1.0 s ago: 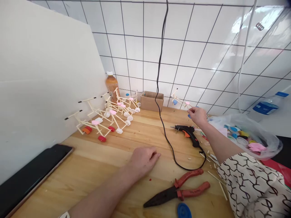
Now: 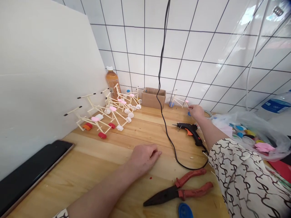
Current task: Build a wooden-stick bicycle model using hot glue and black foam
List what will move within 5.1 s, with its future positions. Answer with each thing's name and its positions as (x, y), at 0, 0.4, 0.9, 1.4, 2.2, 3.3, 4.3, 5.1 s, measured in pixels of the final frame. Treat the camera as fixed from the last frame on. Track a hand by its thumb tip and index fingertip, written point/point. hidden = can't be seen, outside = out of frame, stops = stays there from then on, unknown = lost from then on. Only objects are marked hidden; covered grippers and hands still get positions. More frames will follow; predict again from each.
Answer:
short wooden stick: hidden hidden hidden (230, 161) (232, 163) (180, 179) (182, 179) (172, 165)
small dark metal snips: hidden (231, 169) (231, 169) (231, 169) (231, 169) (231, 169) (231, 169) (227, 163)
left hand: (160, 152)/(155, 158) (160, 152)/(156, 158) (157, 152)/(155, 156) (160, 157)/(159, 158) (167, 166)/(167, 168) (178, 182)/(180, 185) (176, 181)/(176, 183) (169, 167)/(168, 175)
right hand: (188, 108)/(187, 109) (198, 112)/(196, 113) (203, 165)/(198, 166) (239, 160)/(234, 160) (240, 164)/(238, 166) (184, 182)/(184, 188) (187, 184)/(184, 188) (231, 163)/(229, 164)

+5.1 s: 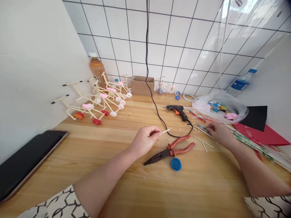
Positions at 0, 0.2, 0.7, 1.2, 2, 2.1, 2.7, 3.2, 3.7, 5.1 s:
short wooden stick: (164, 132) (162, 130) (159, 131) (164, 133) (167, 139) (167, 139) (167, 140) (168, 140) (168, 140) (161, 132)
small dark metal snips: (206, 130) (204, 130) (206, 125) (184, 139) (180, 140) (180, 140) (181, 142) (181, 143) (181, 143) (210, 128)
left hand: (162, 133)/(161, 139) (161, 131)/(161, 135) (162, 130)/(161, 134) (166, 133)/(165, 138) (169, 139)/(168, 144) (170, 139)/(168, 145) (170, 140)/(168, 145) (170, 139)/(168, 146) (170, 139)/(169, 145) (164, 133)/(162, 135)
right hand: (208, 129)/(207, 131) (208, 129)/(208, 131) (202, 120)/(201, 126) (184, 139)/(179, 146) (180, 139)/(174, 147) (180, 139)/(173, 147) (178, 142)/(173, 146) (179, 141)/(174, 146) (180, 140)/(173, 147) (207, 128)/(208, 130)

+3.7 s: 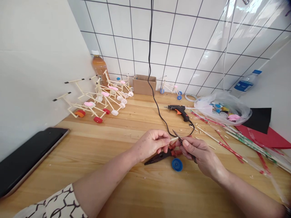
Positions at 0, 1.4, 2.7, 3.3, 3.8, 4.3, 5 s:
short wooden stick: (170, 140) (162, 132) (166, 141) (166, 140) (166, 134) (163, 132) (163, 130)
small dark metal snips: (183, 144) (213, 129) (216, 136) stops
long wooden stick: (220, 143) (220, 143) (220, 143) (220, 143) hidden hidden (242, 120)
clear and red plastic stick wrapper: (232, 152) (232, 152) (232, 152) (232, 152) (232, 152) (228, 141) (223, 129)
left hand: (172, 140)/(170, 146) (166, 133)/(164, 135) (170, 142)/(168, 146) (169, 141)/(167, 145) (164, 136)/(163, 140) (163, 135)/(162, 138) (162, 133)/(162, 135)
right hand: (183, 141)/(175, 147) (209, 129)/(210, 132) (174, 134)/(177, 136) (173, 135)/(175, 138) (186, 130)/(185, 131) (209, 134)/(210, 136) (236, 124)/(234, 119)

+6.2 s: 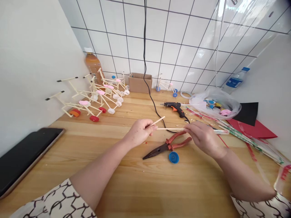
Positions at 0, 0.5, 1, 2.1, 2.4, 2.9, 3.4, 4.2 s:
short wooden stick: (156, 122) (151, 117) (155, 121) (171, 137) (196, 115) (201, 123) (201, 128) (201, 128)
long wooden stick: (177, 129) (173, 120) (173, 126) (155, 136) (155, 127) (156, 126) (157, 127) (163, 139)
clear and red plastic stick wrapper: (217, 131) (250, 138) hidden (229, 152) stops
left hand: (157, 126)/(151, 134) (154, 122)/(150, 129) (158, 126)/(153, 133) (161, 137)/(158, 142) (154, 127)/(154, 133) (158, 126)/(157, 130) (158, 128)/(157, 131) (166, 141)/(165, 143)
right hand: (187, 130)/(184, 131) (212, 125)/(212, 129) (196, 123)/(192, 128) (181, 140)/(175, 142) (203, 120)/(201, 124) (209, 128)/(209, 133) (212, 131)/(212, 134) (181, 134)/(179, 140)

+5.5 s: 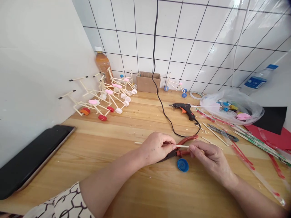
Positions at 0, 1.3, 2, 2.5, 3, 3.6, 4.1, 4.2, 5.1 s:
long wooden stick: (162, 145) (161, 137) (158, 133) (155, 128) (152, 122) (152, 125) (156, 128) (156, 129) (160, 129)
red-handled long-nose pliers: (176, 152) (176, 152) (177, 151) (176, 153) (181, 147) (195, 135) (190, 139) (190, 140) (185, 141)
left hand: (176, 146)/(176, 153) (171, 136)/(173, 142) (168, 131)/(168, 137) (165, 125)/(165, 130) (159, 119)/(160, 122) (160, 118)/(161, 118) (163, 121)/(165, 121) (164, 121)/(165, 122) (168, 126)/(166, 131)
right hand: (191, 148)/(184, 155) (193, 150)/(186, 143) (198, 155)/(183, 151) (196, 160)/(187, 159) (191, 154)/(193, 160) (198, 145)/(190, 144) (195, 154)/(186, 148) (195, 154)/(186, 148) (190, 157)/(192, 161)

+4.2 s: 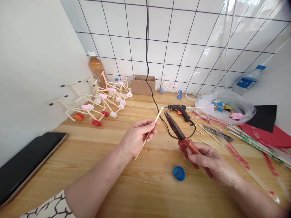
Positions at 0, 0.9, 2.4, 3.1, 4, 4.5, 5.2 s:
long wooden stick: (150, 132) (154, 132) (161, 133) (162, 135) (164, 138) (162, 139) (172, 125)
red-handled long-nose pliers: (184, 142) (180, 144) (180, 144) (179, 145) (181, 147) (181, 148) (192, 137)
left hand: (158, 125)/(159, 125) (162, 129)/(160, 134) (164, 132)/(164, 136) (167, 135)/(165, 139) (168, 136)/(168, 142) (169, 137)/(168, 142) (165, 134)/(166, 126)
right hand: (189, 156)/(181, 151) (185, 159)/(187, 164) (184, 158)/(183, 160) (184, 160)/(185, 164) (183, 159)/(187, 161) (182, 160)/(185, 160) (192, 146)/(187, 146)

